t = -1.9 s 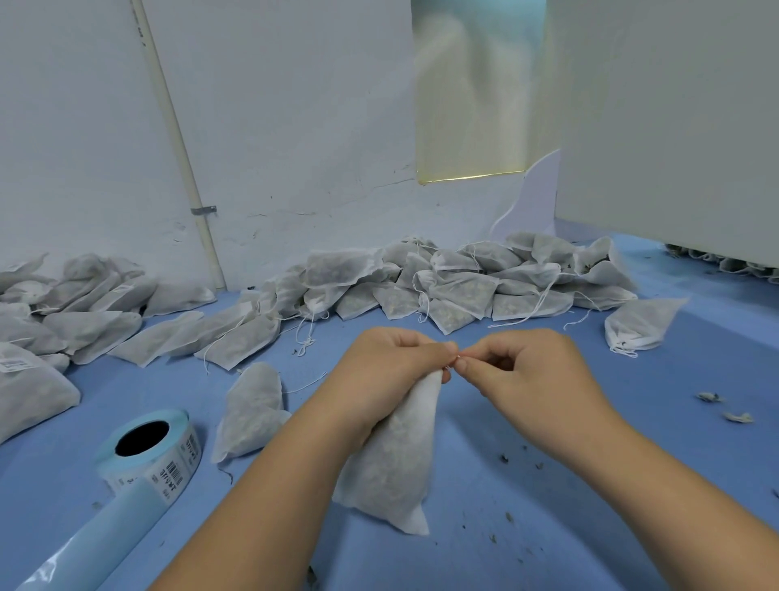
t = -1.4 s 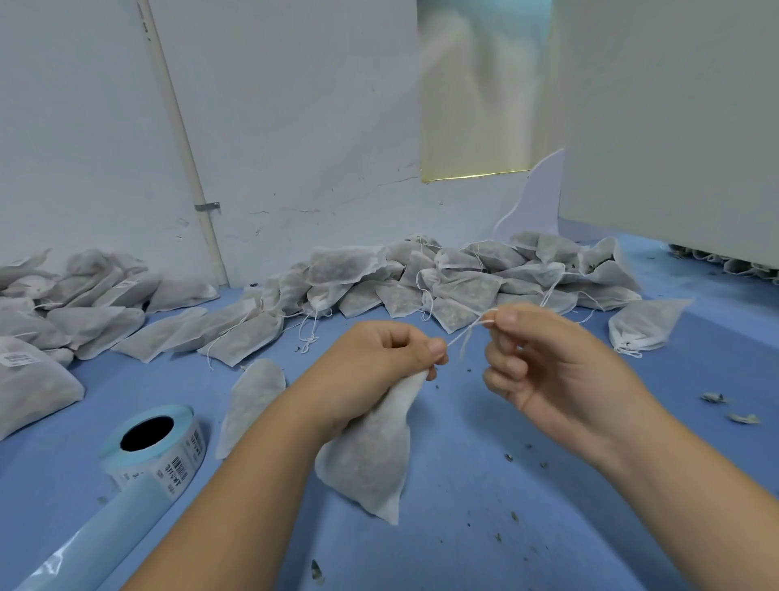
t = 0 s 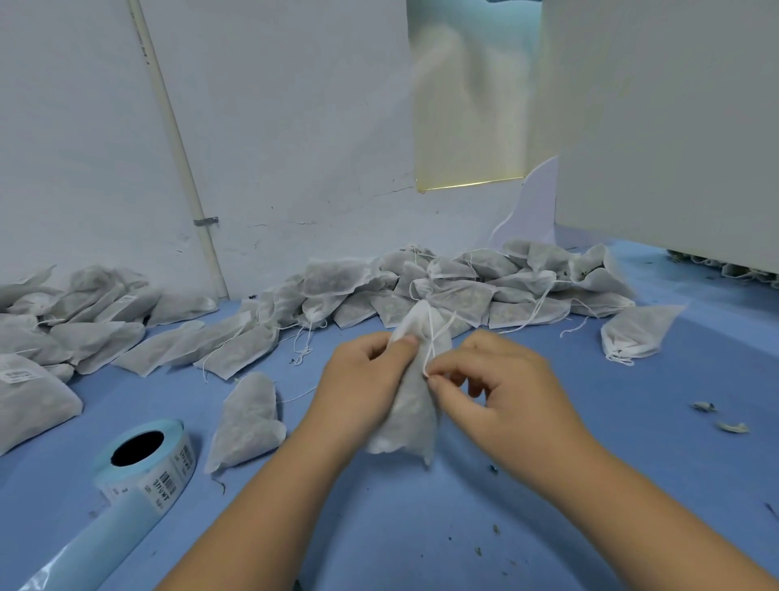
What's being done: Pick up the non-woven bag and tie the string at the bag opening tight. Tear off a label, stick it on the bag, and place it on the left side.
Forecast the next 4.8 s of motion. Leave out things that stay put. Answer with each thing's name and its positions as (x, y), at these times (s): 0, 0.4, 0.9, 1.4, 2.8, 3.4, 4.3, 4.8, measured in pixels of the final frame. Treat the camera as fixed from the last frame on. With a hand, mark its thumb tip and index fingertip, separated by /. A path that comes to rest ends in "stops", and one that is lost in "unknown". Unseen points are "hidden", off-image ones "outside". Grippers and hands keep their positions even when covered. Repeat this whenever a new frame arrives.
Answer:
white non-woven drawstring bag: (411, 388) (403, 364) (224, 402) (49, 494) (103, 507) (108, 513) (190, 537) (250, 576)
white barcode label: (163, 487) (163, 487) (163, 487) (163, 487) hidden hidden (167, 507) (259, 419)
left hand: (412, 337)/(407, 373) (414, 341)/(438, 351) (227, 370)/(214, 390) (47, 455)/(55, 468) (81, 471)/(126, 460) (91, 477)/(123, 474) (204, 474)/(200, 509) (256, 551)/(282, 502)
right hand: (431, 381)/(422, 383) (421, 392)/(397, 354) (330, 487)/(300, 421) (195, 500)/(158, 521) (145, 492)/(152, 515) (173, 484)/(169, 502) (169, 527)/(165, 543) (280, 426)/(272, 453)

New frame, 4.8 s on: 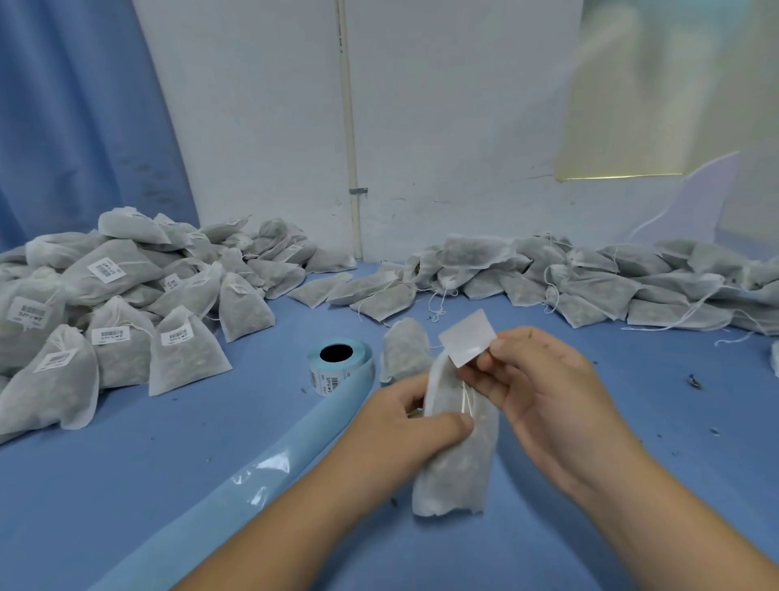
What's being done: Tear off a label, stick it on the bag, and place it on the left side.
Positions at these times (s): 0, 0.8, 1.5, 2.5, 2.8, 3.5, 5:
white non-woven drawstring bag: (458, 441) (430, 405) (428, 404) (433, 411) (430, 400) (431, 404) (187, 270)
white barcode label: (467, 338) (468, 358) hidden (429, 387) (434, 381) (434, 386) hidden
left hand: (469, 423)/(476, 402) (439, 399)/(439, 385) (442, 392)/(439, 387) (448, 399)/(452, 416) (437, 375)/(448, 378) (426, 371)/(446, 375) (206, 346)/(220, 343)
right hand: (484, 346)/(489, 359) (482, 361)/(490, 376) (453, 397)/(461, 404) (459, 414)/(431, 412) (470, 379)/(453, 362) (446, 407)/(425, 390) (184, 259)/(187, 258)

